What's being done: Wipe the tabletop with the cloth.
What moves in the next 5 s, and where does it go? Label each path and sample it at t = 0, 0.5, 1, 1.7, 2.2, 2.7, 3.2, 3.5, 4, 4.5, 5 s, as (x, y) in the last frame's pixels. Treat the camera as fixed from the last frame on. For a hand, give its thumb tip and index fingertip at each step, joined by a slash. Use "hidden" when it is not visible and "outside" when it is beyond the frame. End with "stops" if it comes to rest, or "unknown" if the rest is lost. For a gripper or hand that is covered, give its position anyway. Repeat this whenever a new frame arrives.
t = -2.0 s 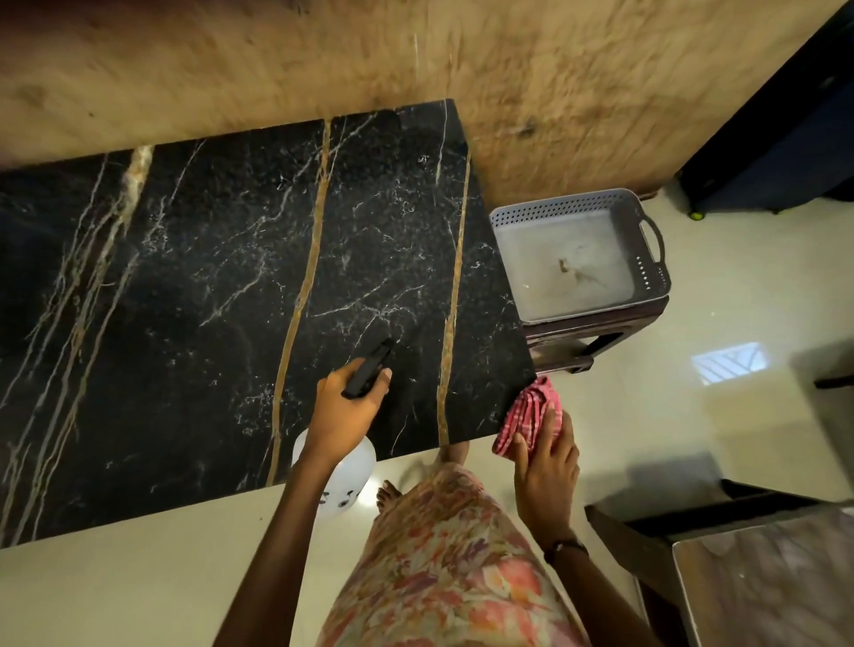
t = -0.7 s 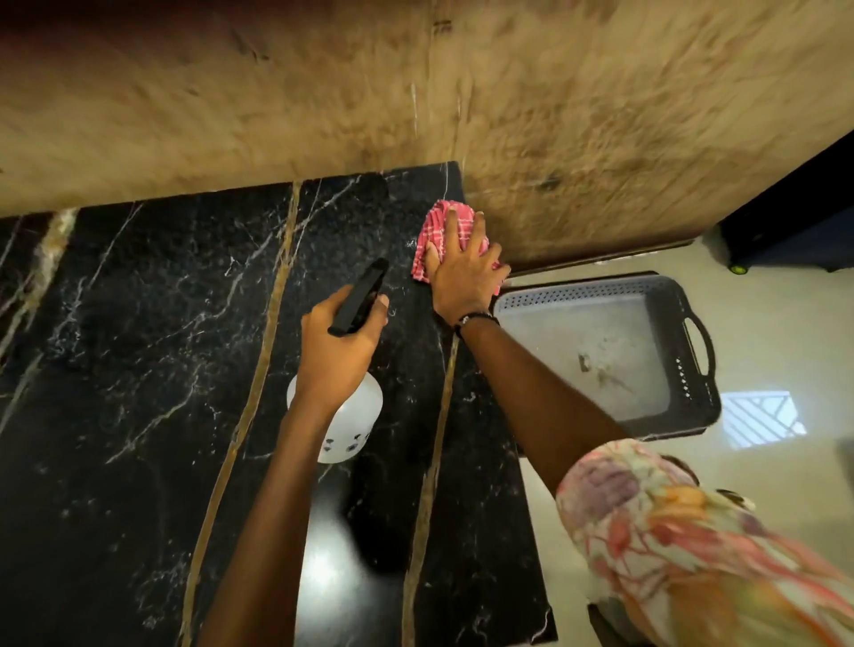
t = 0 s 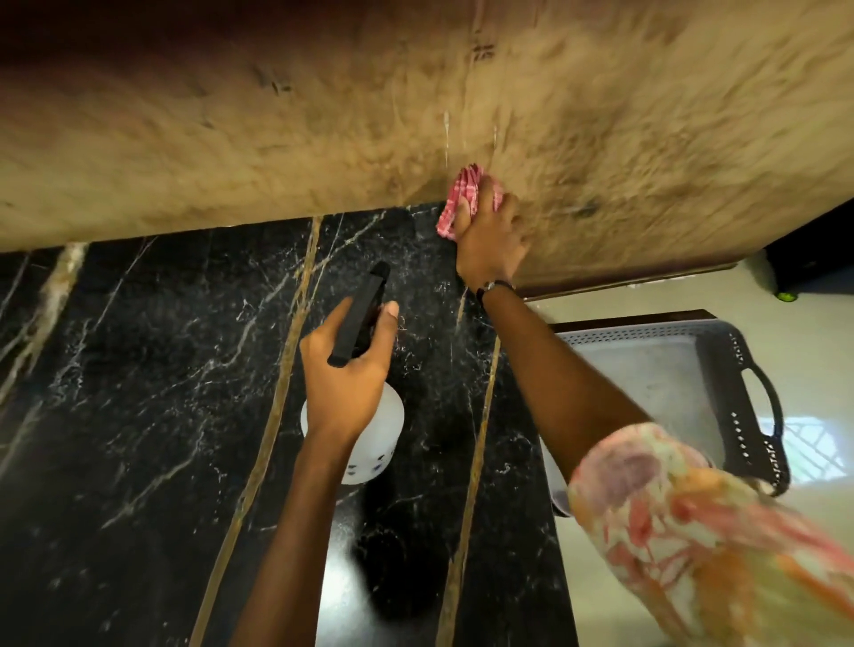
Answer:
white spray bottle with black trigger: (355, 407) (355, 406) (266, 431) outside outside outside outside outside outside outside outside
pink checked cloth: (470, 204) (467, 211) (365, 225) (33, 264) outside outside outside outside outside outside outside
left hand: (391, 304)/(396, 325) (398, 305)/(399, 328) (286, 322)/(299, 346) outside outside outside outside outside outside outside outside
right hand: (464, 205)/(490, 183) (441, 214)/(460, 178) (330, 241)/(337, 206) outside outside outside outside outside outside outside outside

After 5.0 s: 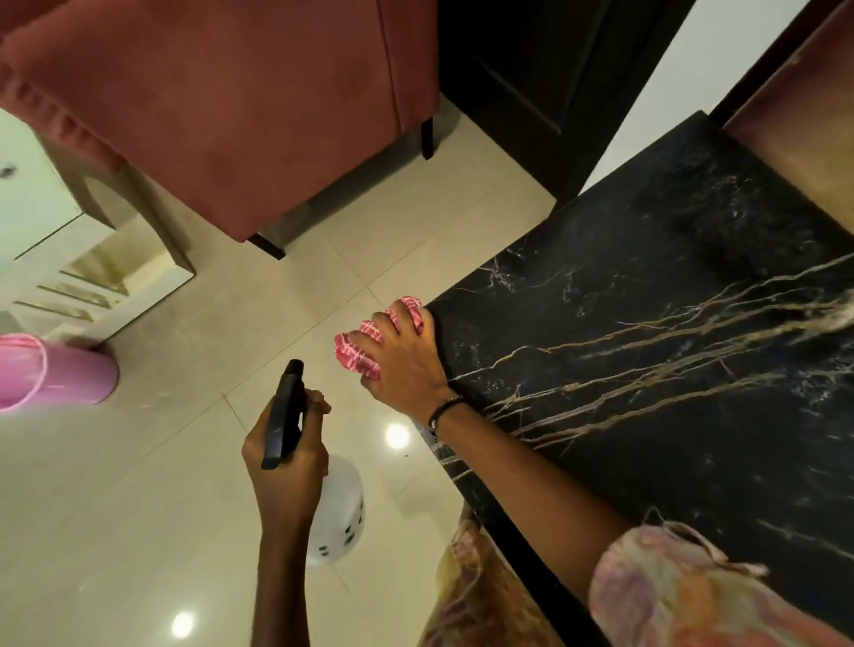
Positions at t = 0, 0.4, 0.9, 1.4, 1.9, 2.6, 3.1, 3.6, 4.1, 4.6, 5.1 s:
white spray bottle with black trigger: (314, 487) (352, 503) (435, 467) (452, 515) (522, 604) (487, 568) (470, 456) (494, 449) (494, 449) (499, 425) (538, 456)
pink checked cloth: (380, 337) (481, 453) (635, 303) (527, 407) (832, 579) (648, 557) (537, 496) (560, 492) (565, 493) stops
left hand: (313, 400)/(324, 403) (358, 407)/(365, 415) (477, 375)/(485, 384) (504, 431)/(516, 443) (619, 546)/(602, 516) (602, 537)/(596, 525) (576, 425)/(575, 416) (557, 429)/(561, 411) (561, 465)/(545, 380) (521, 453)/(508, 388) (564, 497)/(552, 429)
right hand: (368, 380)/(360, 336) (469, 511)/(457, 450) (607, 332)/(628, 293) (489, 450)/(512, 396) (797, 606)/(831, 567) (603, 581)/(632, 540) (511, 540)/(520, 487) (523, 520)/(541, 467) (509, 517)/(541, 468) (465, 447)/(533, 406) (517, 487)/(565, 443)

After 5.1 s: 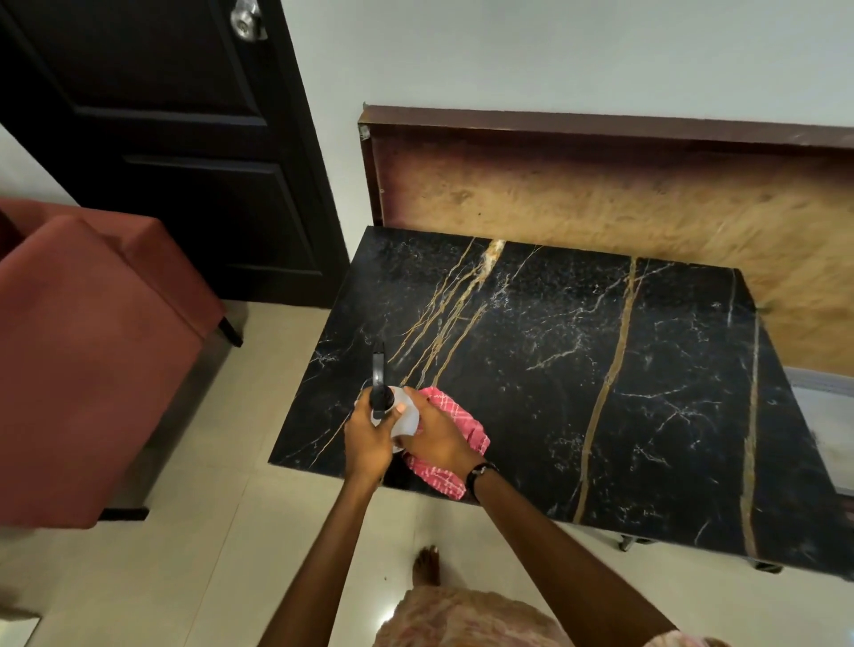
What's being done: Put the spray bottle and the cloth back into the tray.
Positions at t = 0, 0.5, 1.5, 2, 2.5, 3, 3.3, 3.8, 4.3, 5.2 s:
white spray bottle with black trigger: (391, 408) (612, 400) outside (839, 427) (818, 425) stops
pink checked cloth: (450, 438) (450, 438) (450, 438) (450, 438) (450, 438) (450, 438) (450, 438) (450, 438) (440, 441) (525, 384)
left hand: (401, 404)/(382, 387) (630, 403)/(614, 376) outside outside/(830, 416) outside/(813, 415) outside (794, 403)/(798, 394) (460, 433)/(451, 431) (438, 418)/(420, 418) (522, 358)/(512, 338)
right hand: (394, 432)/(402, 395) (604, 429)/(604, 379) outside (820, 434)/(824, 428) (801, 428)/(797, 426) outside (811, 386)/(807, 355) (511, 428)/(498, 422) (465, 432)/(453, 413) (533, 386)/(519, 368)

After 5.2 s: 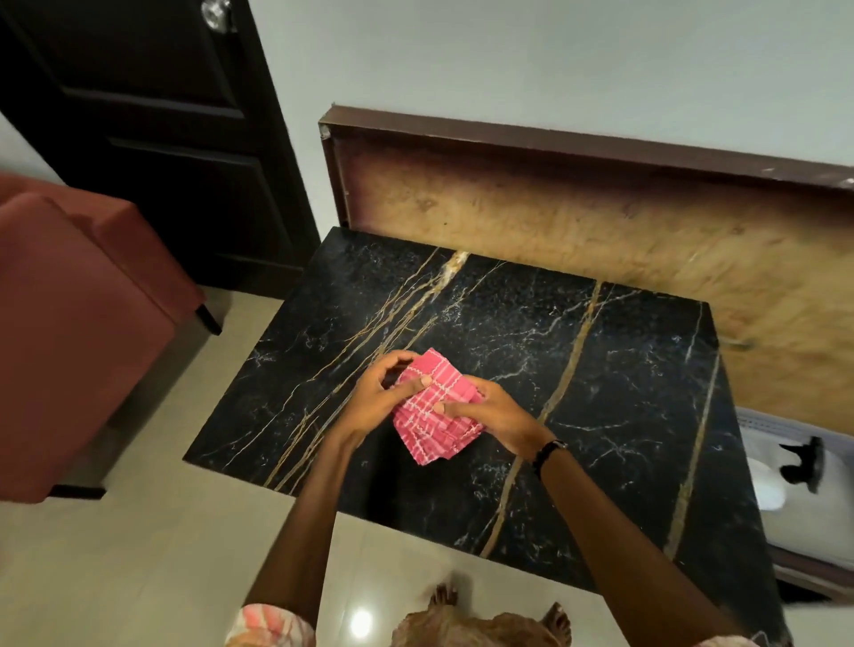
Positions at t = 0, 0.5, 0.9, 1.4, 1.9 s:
pink checked cloth: (436, 407) (587, 403) (783, 463) outside (812, 514)
left hand: (428, 380)/(424, 358) (579, 382)/(579, 375) (779, 443)/(771, 435) outside (830, 468)/(825, 451)
right hand: (437, 411)/(432, 390) (614, 404)/(599, 391) (822, 465)/(826, 449) outside (838, 510)/(834, 496)

